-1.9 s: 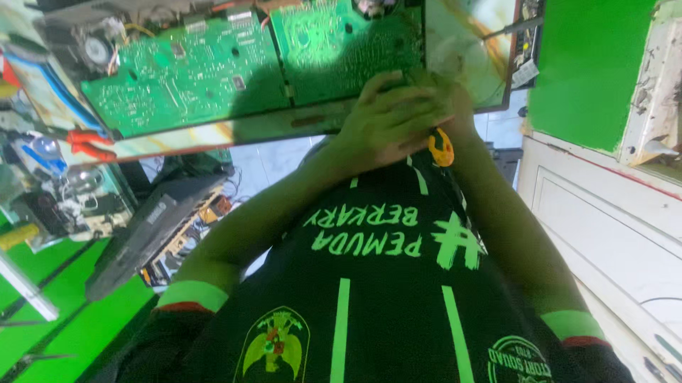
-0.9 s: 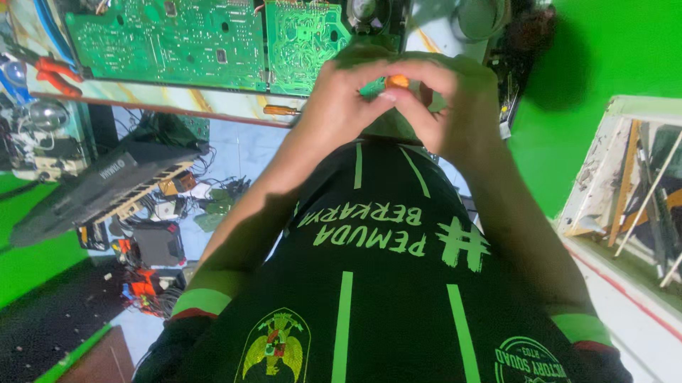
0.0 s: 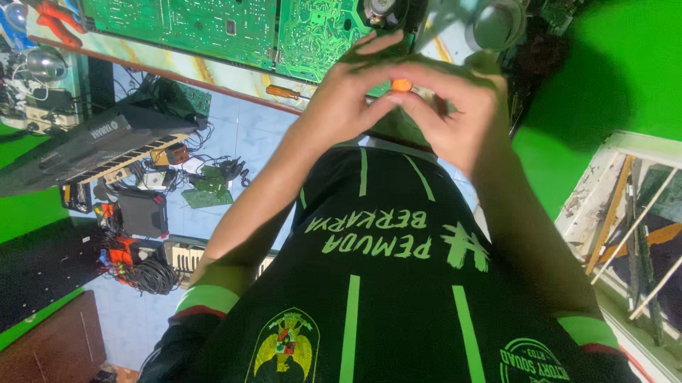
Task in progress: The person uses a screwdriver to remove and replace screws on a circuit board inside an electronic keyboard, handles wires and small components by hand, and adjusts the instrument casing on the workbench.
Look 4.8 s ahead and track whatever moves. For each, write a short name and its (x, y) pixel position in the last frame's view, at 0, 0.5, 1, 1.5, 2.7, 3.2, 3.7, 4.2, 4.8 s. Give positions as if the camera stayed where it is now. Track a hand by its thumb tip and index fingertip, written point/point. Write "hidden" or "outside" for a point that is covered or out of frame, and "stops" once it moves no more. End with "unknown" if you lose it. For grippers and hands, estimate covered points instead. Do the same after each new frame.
orange and black long screwdriver: (401, 85) (400, 82) (403, 84) (399, 78) (403, 67) (410, 70) (391, 42) (424, 98) (411, 109)
left hand: (398, 96)/(408, 69) (400, 98)/(409, 64) (398, 98)/(403, 73) (403, 91)/(407, 60) (402, 83)/(405, 58) (405, 85)/(411, 64) (396, 70)/(393, 50) (414, 96)/(408, 112) (399, 103)/(390, 120)
right hand: (394, 89)/(389, 66) (400, 96)/(403, 70) (396, 85)/(394, 58) (398, 91)/(397, 67) (412, 78)/(398, 60) (412, 86)/(406, 66) (467, 75)/(461, 66) (437, 107)/(438, 104) (428, 105)/(434, 95)

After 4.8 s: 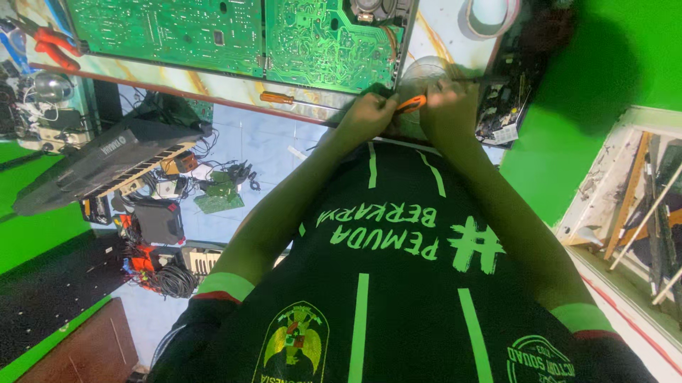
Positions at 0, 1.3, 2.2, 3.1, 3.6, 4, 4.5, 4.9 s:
orange and black long screwdriver: (410, 104) (392, 110) (384, 182) (417, 192) (424, 191) (444, 180) (460, 182) (458, 182)
small metal screw: hidden hidden hidden (316, 73) (317, 81) (326, 85) (347, 102) (348, 103)
left hand: (397, 99)/(390, 117) (387, 97)/(391, 101) (343, 127)/(342, 121) (309, 80)/(323, 75) (306, 84)/(319, 77) (313, 86)/(325, 78) (334, 101)/(344, 96) (333, 100)/(344, 93)
right hand: (427, 99)/(433, 88) (386, 124)/(391, 95) (338, 157)/(343, 147) (352, 128)/(355, 120) (350, 124)/(354, 118) (364, 123)/(364, 117) (358, 119)/(362, 111) (359, 117)/(362, 111)

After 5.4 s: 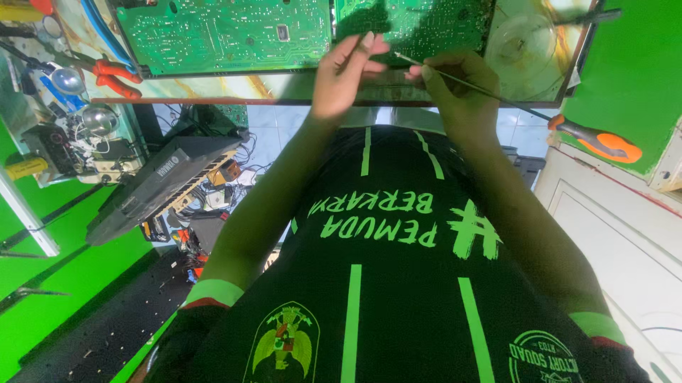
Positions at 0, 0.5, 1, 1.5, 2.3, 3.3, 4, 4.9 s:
orange and black long screwdriver: (559, 124) (521, 82) (498, 77) (493, 82) hidden (455, 31) (429, 76) (418, 39)
left hand: (369, 45)/(379, 36) (362, 25)/outside (373, 33)/(369, 8) (376, 41)/(375, 12) (378, 44)/(376, 19) (394, 54)/(387, 17) (417, 59)/(426, 33) (406, 49)/(414, 22)
right hand: (428, 70)/(430, 65) (409, 23)/(417, 17) (408, 20)/(408, 10) (406, 25)/(408, 15) unknown

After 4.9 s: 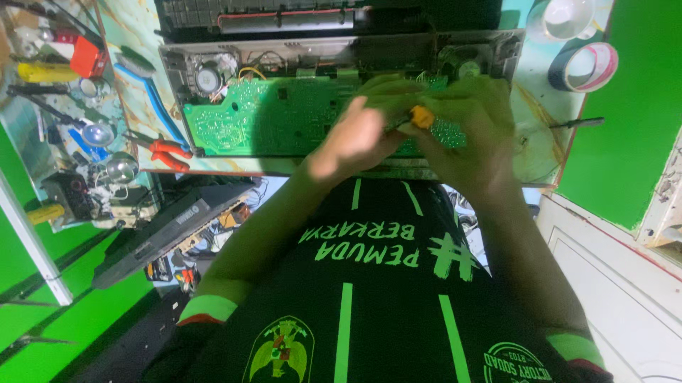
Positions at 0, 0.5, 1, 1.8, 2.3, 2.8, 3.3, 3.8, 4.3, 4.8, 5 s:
orange and black long screwdriver: (419, 117) (416, 110) (399, 123) (399, 115) (402, 117) (402, 113) (389, 129) (386, 129) (370, 127) (390, 123) (423, 176)
left hand: (409, 121)/(415, 101) (394, 120)/(394, 118) (395, 126)/(405, 111) (393, 117)/(400, 113) (390, 113)/(395, 110) (391, 108)/(399, 109) (384, 128)/(402, 109) (382, 127)/(390, 125) (369, 124)/(378, 112) (366, 128)/(369, 115) (373, 152)/(369, 160)
right hand: (402, 121)/(421, 98) (398, 118)/(413, 89) (387, 123)/(386, 95) (396, 117)/(388, 99) (413, 117)/(398, 102) (414, 114)/(402, 104) (401, 133)/(393, 111) (395, 136)/(390, 115) (375, 134)/(365, 117) (401, 146)/(389, 118) (392, 169)/(393, 143)

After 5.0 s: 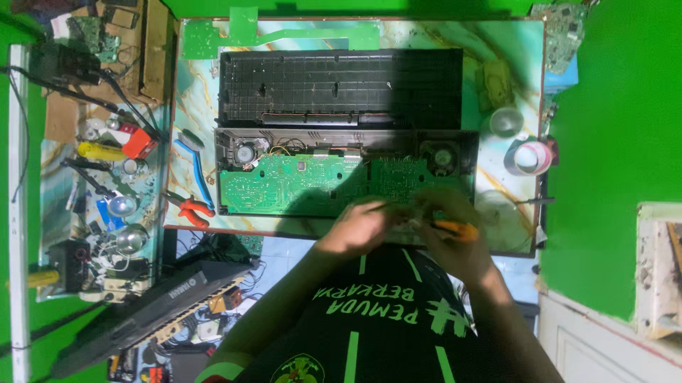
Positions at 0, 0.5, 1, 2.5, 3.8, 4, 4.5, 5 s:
orange and black long screwdriver: (442, 226) (483, 287) (556, 317) (561, 287) (583, 285) (582, 281) (583, 258) (583, 250)
left hand: (391, 215)/(387, 222) (412, 236)/(429, 225) (462, 223)/(470, 207) (453, 204)/(446, 204) (438, 200)/(442, 193) stops
right hand: (416, 221)/(417, 199) (444, 256)/(442, 245) (496, 250)/(496, 237) (498, 240)/(495, 230) (492, 229)/(489, 222) (489, 227)/(487, 220) (487, 218)/(482, 213) (487, 216)/(484, 210)

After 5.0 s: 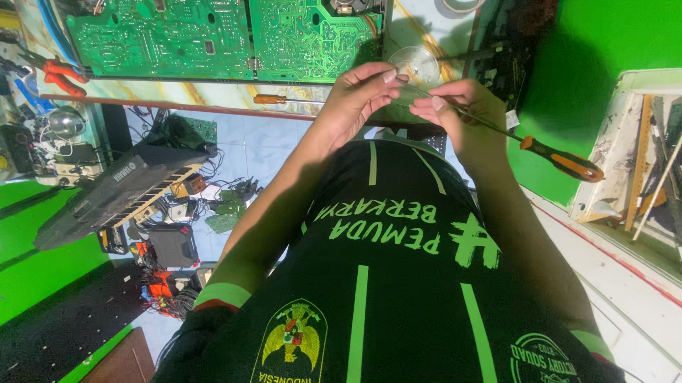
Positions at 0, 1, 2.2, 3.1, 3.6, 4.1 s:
orange and black long screwdriver: (532, 145) (522, 143) (412, 150) (407, 153) (392, 154) (384, 150)
small metal screw: (402, 78) (389, 67) (339, 73) (342, 78) (345, 87) hidden
left hand: (388, 76)/(396, 69) (290, 81)/(284, 68) (317, 64)/(297, 27) (326, 70)/(306, 37) (329, 72)/(309, 36) (333, 79)/(314, 33)
right hand: (436, 99)/(434, 92) (435, 93)/(433, 86) (360, 98)/(363, 95) (359, 101)/(362, 97) (350, 102)/(353, 101) (347, 98)/(351, 96)

